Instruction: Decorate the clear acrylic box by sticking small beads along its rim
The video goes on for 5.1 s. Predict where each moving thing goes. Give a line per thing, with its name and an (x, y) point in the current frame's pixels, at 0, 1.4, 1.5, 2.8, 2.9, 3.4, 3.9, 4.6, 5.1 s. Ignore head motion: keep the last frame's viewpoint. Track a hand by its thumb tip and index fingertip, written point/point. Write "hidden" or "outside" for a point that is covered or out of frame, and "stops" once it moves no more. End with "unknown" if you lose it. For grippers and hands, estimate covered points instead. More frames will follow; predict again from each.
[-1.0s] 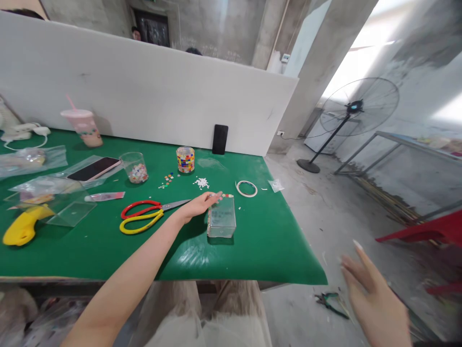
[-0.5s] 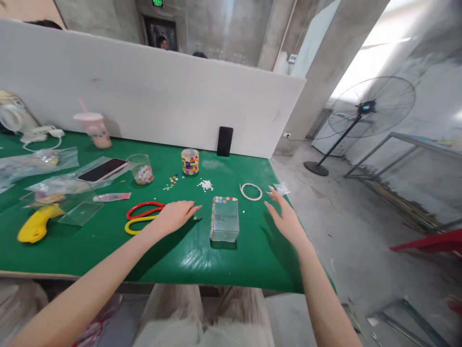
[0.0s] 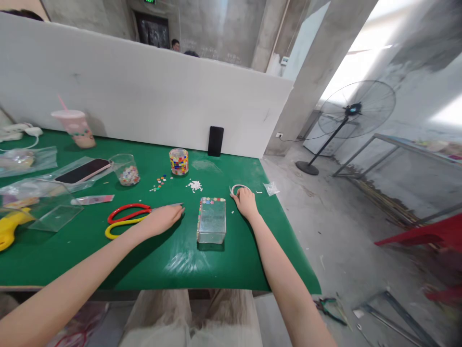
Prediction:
thin white tape roll: (240, 191) (217, 156) (216, 156) (219, 170) stops
left hand: (188, 213)/(184, 213) (197, 136)/(204, 147) (199, 137)/(205, 145) (210, 177)/(211, 167) (209, 176)/(212, 166) (210, 176)/(211, 166) (210, 174)/(209, 169) (207, 169)/(208, 167) (208, 162)/(213, 158)
right hand: (231, 195)/(234, 189) (235, 165)/(230, 174) (234, 165)/(229, 174) (247, 175)/(241, 188) (247, 175)/(241, 189) (242, 173)/(240, 190) (238, 176)/(239, 193) (236, 175)/(239, 193) (234, 173)/(238, 191)

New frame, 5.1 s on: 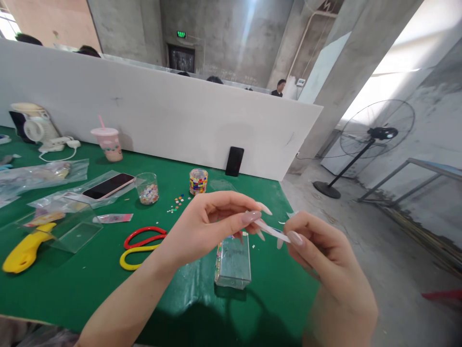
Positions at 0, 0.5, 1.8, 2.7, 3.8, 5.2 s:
thin white tape roll: (271, 230) (268, 228) (271, 228) (271, 229) (256, 230) (254, 226)
left hand: (258, 215)/(264, 211) (259, 206)/(263, 214) (258, 209)/(264, 210) (257, 211)/(265, 208) (234, 195)/(241, 186) (269, 250)/(261, 274)
right hand: (289, 231)/(290, 252) (288, 228)/(290, 251) (291, 227)/(291, 250) (283, 238)/(282, 252) (241, 214)/(248, 218) (280, 240)/(272, 225)

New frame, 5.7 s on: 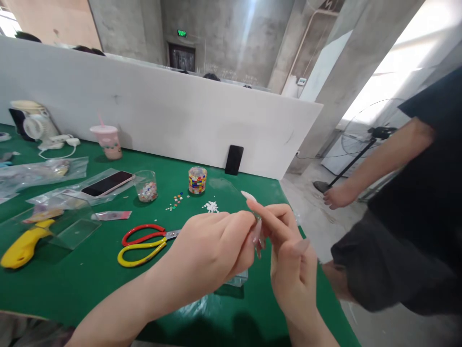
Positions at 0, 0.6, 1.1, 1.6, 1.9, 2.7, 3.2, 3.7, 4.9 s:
small square tile bead: (258, 221) (258, 222) (260, 222) (259, 228) (255, 228) (260, 228) (252, 224) (261, 226) (327, 207)
left hand: (250, 227)/(244, 251) (241, 230)/(239, 257) (246, 237)/(249, 256) (247, 240)/(241, 266) (239, 240)/(233, 275) (248, 239)/(240, 264) (243, 238)/(235, 266) (245, 235)/(249, 260) (218, 194)/(213, 204)
right hand: (286, 238)/(251, 201) (266, 226)/(247, 205) (265, 213)/(247, 214) (259, 222)/(245, 226) (258, 226)/(247, 223) (262, 227)/(246, 223) (251, 221)/(237, 222) (265, 219)/(249, 218) (332, 198)/(312, 199)

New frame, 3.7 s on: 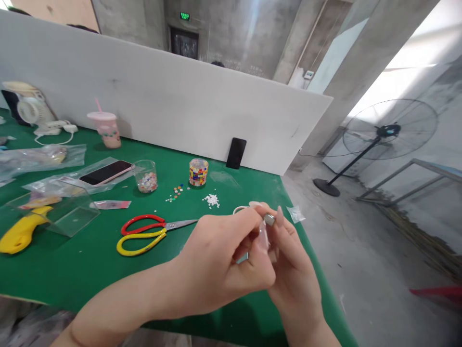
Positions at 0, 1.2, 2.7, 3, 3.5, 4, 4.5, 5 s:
small square tile bead: (269, 220) (344, 202) (335, 204) stops
left hand: (251, 229)/(255, 255) (219, 187)/(214, 197) (219, 198)/(218, 194) (218, 197)/(218, 194) (217, 195)/(216, 192) (216, 194)/(216, 190) (219, 193)/(216, 192) (220, 195)/(219, 192)
right hand: (274, 213)/(257, 211) (350, 192)/(327, 193) (340, 195)/(327, 203) (337, 195)/(326, 205) (338, 195)/(328, 206) (336, 199)/(322, 207) (333, 199)/(320, 207) (338, 197)/(319, 206)

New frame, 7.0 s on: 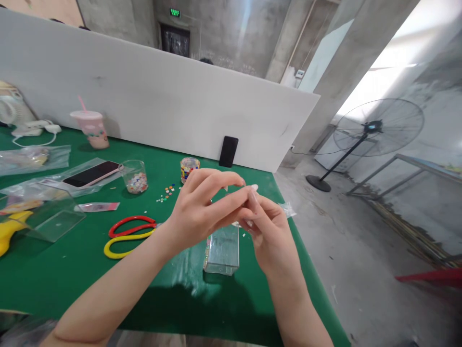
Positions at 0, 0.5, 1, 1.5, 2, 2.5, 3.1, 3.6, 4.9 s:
thin white tape roll: (237, 214) (237, 214) (236, 213) (238, 203) (252, 187) hidden (268, 185) hidden (270, 198)
left hand: (251, 208)/(251, 194) (209, 164)/(228, 163) (222, 177)/(233, 172) (221, 177)/(232, 158) (217, 165)/(217, 176) (233, 174)/(245, 181) (229, 168)/(234, 188) (238, 175)/(241, 182) (247, 203)/(250, 197)
right hand: (249, 193)/(244, 222) (242, 203)/(244, 201) (233, 211)/(235, 207) (230, 206)/(231, 202) (302, 173)/(281, 178) (307, 178)/(287, 180) (324, 180)/(302, 180) (325, 183)/(300, 183) (334, 202)/(309, 201)

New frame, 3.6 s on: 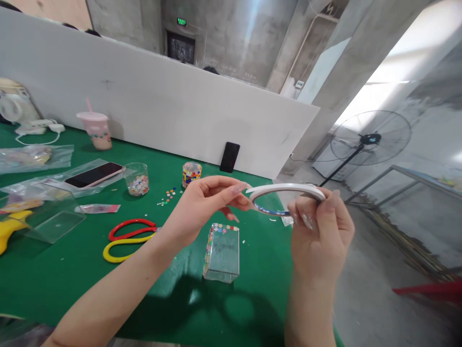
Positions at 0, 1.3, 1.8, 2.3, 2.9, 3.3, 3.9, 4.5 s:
thin white tape roll: (286, 200) (290, 210) (296, 212) (291, 212) (283, 211) (273, 227) (244, 201) (251, 215)
left hand: (246, 184)/(249, 190) (257, 212)/(259, 205) (253, 203)/(263, 202) (249, 198)/(256, 201) (245, 191)/(249, 178) (209, 161)/(208, 150) (194, 165)/(201, 152) (212, 176)/(221, 173)
right hand: (331, 195)/(307, 193) (340, 213)/(316, 212) (343, 217)/(319, 213) (334, 216)/(315, 210) (325, 219)/(301, 215) (317, 242)/(294, 234) (237, 201)/(238, 198) (247, 221)/(247, 217)

